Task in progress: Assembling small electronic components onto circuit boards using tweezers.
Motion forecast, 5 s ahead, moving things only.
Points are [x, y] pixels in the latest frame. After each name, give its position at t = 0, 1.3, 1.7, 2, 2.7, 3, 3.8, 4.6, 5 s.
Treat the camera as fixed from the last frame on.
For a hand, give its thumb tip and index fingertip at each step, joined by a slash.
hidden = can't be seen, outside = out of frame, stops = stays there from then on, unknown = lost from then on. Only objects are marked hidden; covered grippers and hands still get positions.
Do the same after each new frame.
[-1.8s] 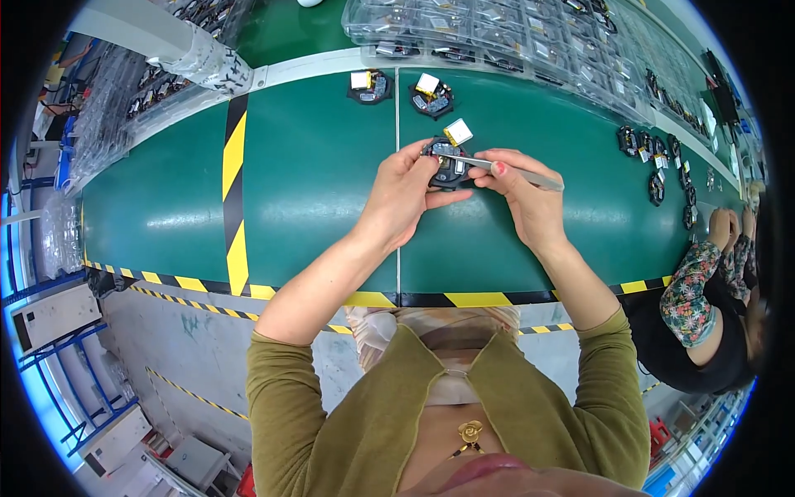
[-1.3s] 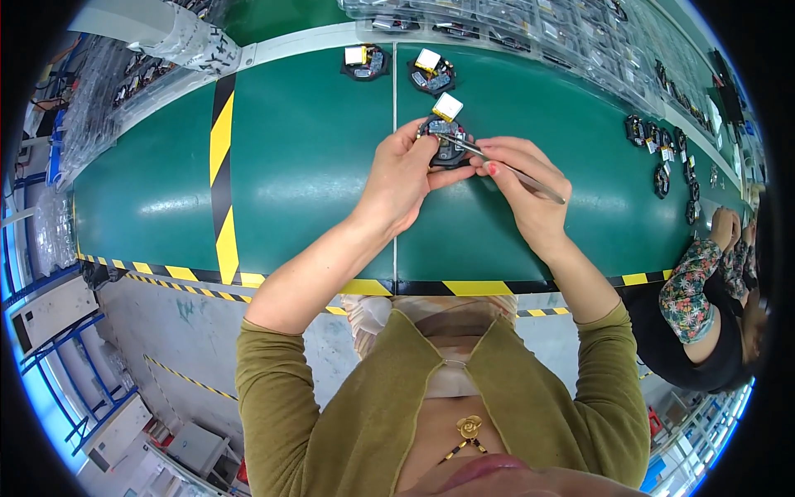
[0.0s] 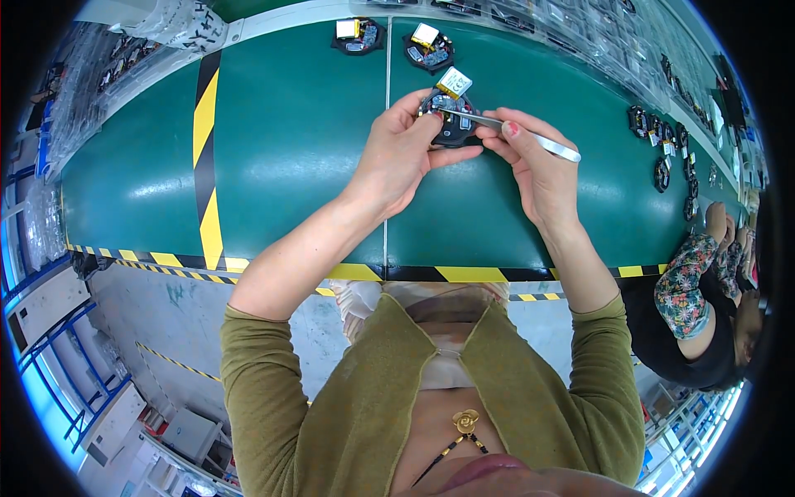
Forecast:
metal tweezers: hidden [521, 128] [523, 121] [480, 176] [478, 145] [515, 149] [571, 120] [627, 123] [548, 141]
black watch case with battery: [448, 122] [454, 123] [457, 123] [447, 120] [446, 108] [501, 120] [568, 95] [624, 109] [626, 130]
black watch case with battery: [429, 50] [429, 50] [429, 50] [429, 50] [429, 50] [429, 50] [429, 50] [429, 50] [448, 61]
left hand: [441, 115]/[460, 100] [446, 121]/[463, 98] [448, 113]/[468, 99] [437, 100]/[460, 96] [438, 98]/[452, 86] [428, 56]/[414, 17] outside outside [447, 57]/[421, 46]

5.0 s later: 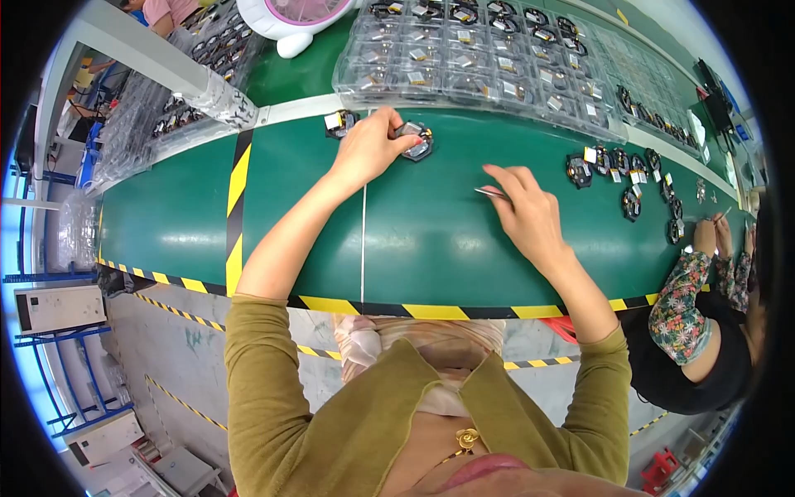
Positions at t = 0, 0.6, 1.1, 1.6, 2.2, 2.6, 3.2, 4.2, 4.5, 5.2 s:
metal tweezers: [496, 194] [435, 207] [469, 209] [478, 201] [478, 175] [481, 169] [472, 194] [479, 171] stops
black watch case with battery: [414, 142] [446, 172] [439, 177] [435, 187] [426, 173] stops
left hand: [414, 138]/[397, 131] [421, 159]/[440, 170] [430, 168]/[448, 159] [431, 178]/[441, 161] [418, 167]/[434, 162] [423, 171]/[438, 166] [421, 171]/[435, 166] [426, 175]/[442, 167] [425, 172]/[441, 162] [416, 159]/[436, 162]
right hand: [493, 193]/[493, 168] [432, 204]/[444, 184] [458, 195]/[456, 183] [463, 187]/[463, 175] [481, 166]/[466, 165] [477, 167]/[466, 161] [457, 191]/[453, 179] [481, 164]/[470, 158] stops

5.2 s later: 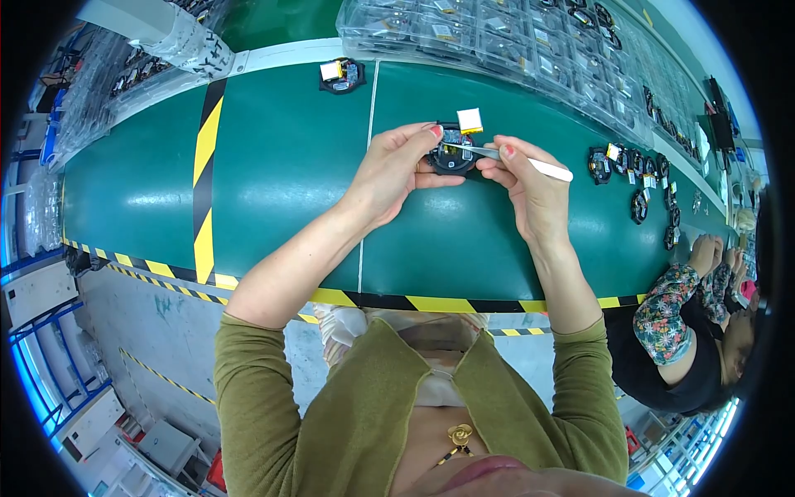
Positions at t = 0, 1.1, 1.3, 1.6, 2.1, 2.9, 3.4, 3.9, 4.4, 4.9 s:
metal tweezers: [509, 157] [518, 148] [482, 190] [457, 206] [460, 198] [603, 180] [503, 178] [470, 190] [510, 178] [522, 176]
black watch case with battery: [452, 149] [449, 144] [444, 141] [449, 145] [452, 146] [592, 146] [626, 163] stops
black watch case with battery: [340, 76] [340, 76] [340, 76] [340, 76] [340, 76] [341, 73] [451, 128] [458, 161] [457, 169] [439, 151]
left hand: [436, 128]/[456, 134] [435, 126]/[452, 131] [432, 126]/[449, 126] [433, 123]/[454, 133] [437, 130]/[457, 133] [346, 75]/[321, 65] [449, 115]/[460, 113] [435, 133]/[458, 134] [448, 161]/[459, 138] [430, 146]/[440, 130]
right hand: [511, 149]/[497, 138] [524, 143]/[520, 123] [480, 176]/[470, 162] [450, 197]/[440, 203] [449, 188]/[445, 199] [586, 161]/[600, 161] [486, 173]/[508, 136] [453, 184]/[464, 162] [495, 166]/[493, 151] [559, 152]/[503, 150]

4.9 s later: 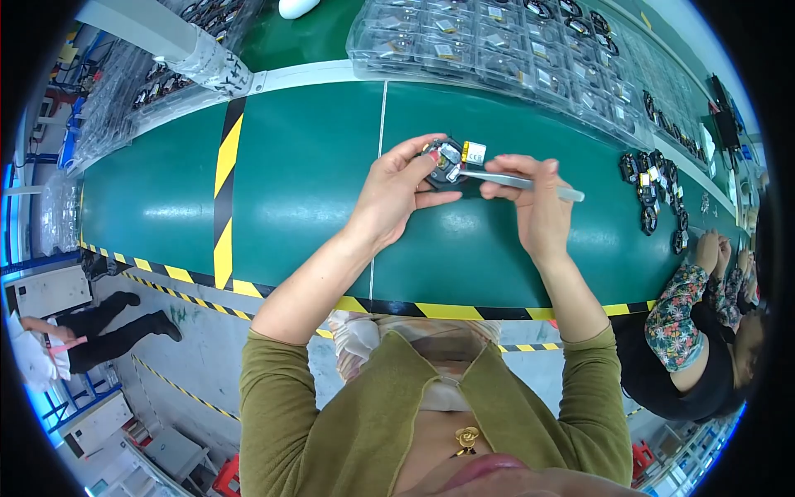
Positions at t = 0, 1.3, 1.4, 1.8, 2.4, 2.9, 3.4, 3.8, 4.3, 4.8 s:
metal tweezers: [522, 184] [510, 179] [510, 177] [506, 180] [501, 189] [502, 184] [500, 177] [504, 181] stops
black watch case with battery: [443, 164] [449, 182] [451, 183] [448, 183] [445, 178] [446, 179] [446, 176] [452, 180] [449, 176] [453, 173]
left hand: [434, 159]/[445, 145] [441, 174]/[457, 170] [442, 175]/[457, 170] [439, 177]/[449, 172] [434, 171]/[447, 166] [437, 173]/[445, 165] [437, 172]/[443, 161] [444, 178]/[446, 163] stops
right hand: [555, 159]/[503, 160] [501, 171]/[487, 164] [502, 169]/[489, 162] [497, 171]/[484, 164] [488, 185]/[480, 174] [491, 179]/[481, 170] [498, 173]/[486, 162] [502, 170]/[489, 161] stops

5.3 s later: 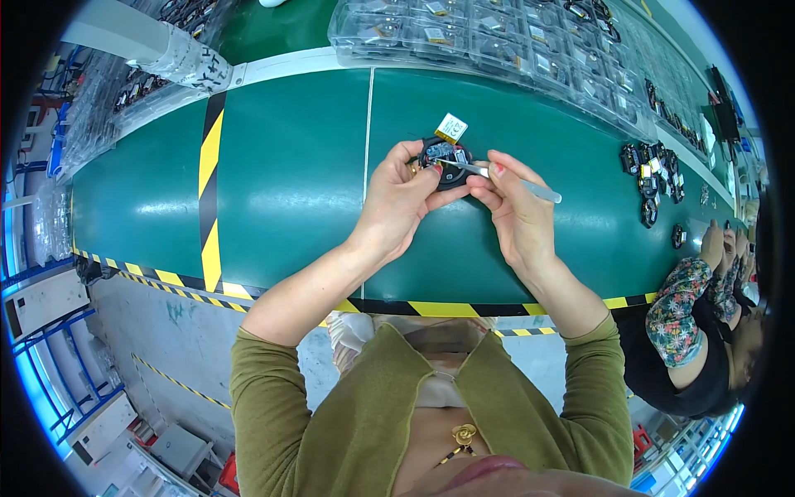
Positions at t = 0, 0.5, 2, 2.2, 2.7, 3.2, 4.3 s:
metal tweezers: [502, 176] [506, 177] [593, 169] [635, 169] [577, 7] hidden [626, 220]
black watch case with battery: [445, 163] [431, 153] [592, 148] [634, 162] [637, 165] stops
clear plastic tray: [492, 24] [492, 24] [492, 24] [492, 24] [487, 15] [501, 21] [449, 203]
black watch case with battery: hidden hidden outside outside outside outside [318, 97]
black watch case with battery: hidden hidden outside outside outside outside [393, 108]
black watch case with battery: hidden hidden outside outside outside outside [460, 128]
black watch case with battery: hidden hidden outside outside outside outside [513, 132]
black watch case with battery: hidden hidden outside outside outside outside [561, 143]
black watch case with battery: hidden hidden [624, 20] [624, 20] [604, 5] [609, 6] [606, 160]
black watch case with battery: hidden hidden outside outside outside outside [310, 135]
black watch case with battery: hidden hidden outside outside outside outside [383, 143]
black watch case with battery: hidden hidden outside outside outside outside [445, 154]
black watch case with battery: hidden hidden [571, 0] [571, 0] outside outside [505, 169]
black watch case with battery: hidden hidden [595, 17] [595, 17] [587, 13] [580, 10] [560, 180]
black watch case with battery: hidden hidden [624, 37] [624, 37] [617, 32] [610, 27] [596, 187]
left hand: [440, 165]/[442, 149] [417, 138]/[435, 137] [431, 132]/[438, 119] [429, 138]/[439, 124] outside outside [253, 201]/[257, 159]
right hand: [503, 168]/[488, 154] [506, 172]/[501, 147] [578, 162]/[592, 161] [629, 160]/[640, 156] [572, 6]/[578, 12] [629, 63]/[638, 71] [619, 226]/[613, 209]

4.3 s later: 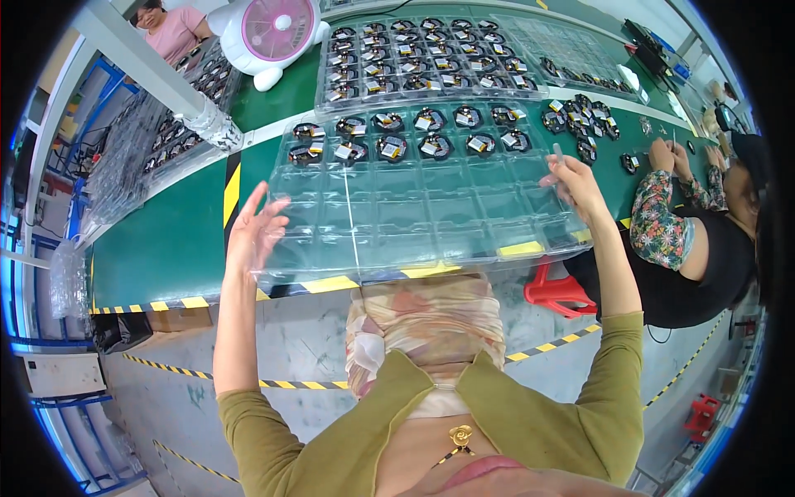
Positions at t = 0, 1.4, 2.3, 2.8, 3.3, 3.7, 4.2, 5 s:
metal tweezers: [562, 162] hidden hidden hidden hidden [454, 137] [478, 152] [475, 153]
clear plastic tray: [415, 199] [401, 78] [347, 61] [174, 241] [186, 271] [187, 241] stops
black watch case with battery: [308, 130] hidden [297, 104] [297, 104] [297, 104] [308, 100] [237, 165] [221, 230]
black watch case with battery: [467, 117] hidden hidden hidden hidden hidden [443, 95] [443, 95]
black watch case with battery: [306, 154] hidden hidden [308, 127] stops
black watch case with battery: [352, 152] hidden hidden [348, 133] stops
black watch case with battery: [393, 149] hidden hidden [379, 120] stops
black watch case with battery: [435, 147] hidden hidden [410, 114] stops
black watch case with battery: [481, 144] hidden hidden [460, 120] [460, 120] [461, 108] [463, 122] [461, 127]
black watch case with battery: [515, 142] hidden hidden [506, 120] stops
left hand: [270, 207]/[270, 187] [247, 133]/[258, 132] [199, 103]/[220, 98] [133, 303]/[132, 294] [152, 314]/[146, 295] [304, 98]/[299, 93] [235, 169]/[224, 169] [223, 240]/[217, 252]
right hand: [556, 167]/[549, 161] [554, 98]/[562, 114] [565, 17]/[565, 35] [201, 244]/[197, 240] [266, 279]/[254, 263] [452, 140]/[448, 120] [476, 148]/[466, 127] [473, 146]/[461, 128]

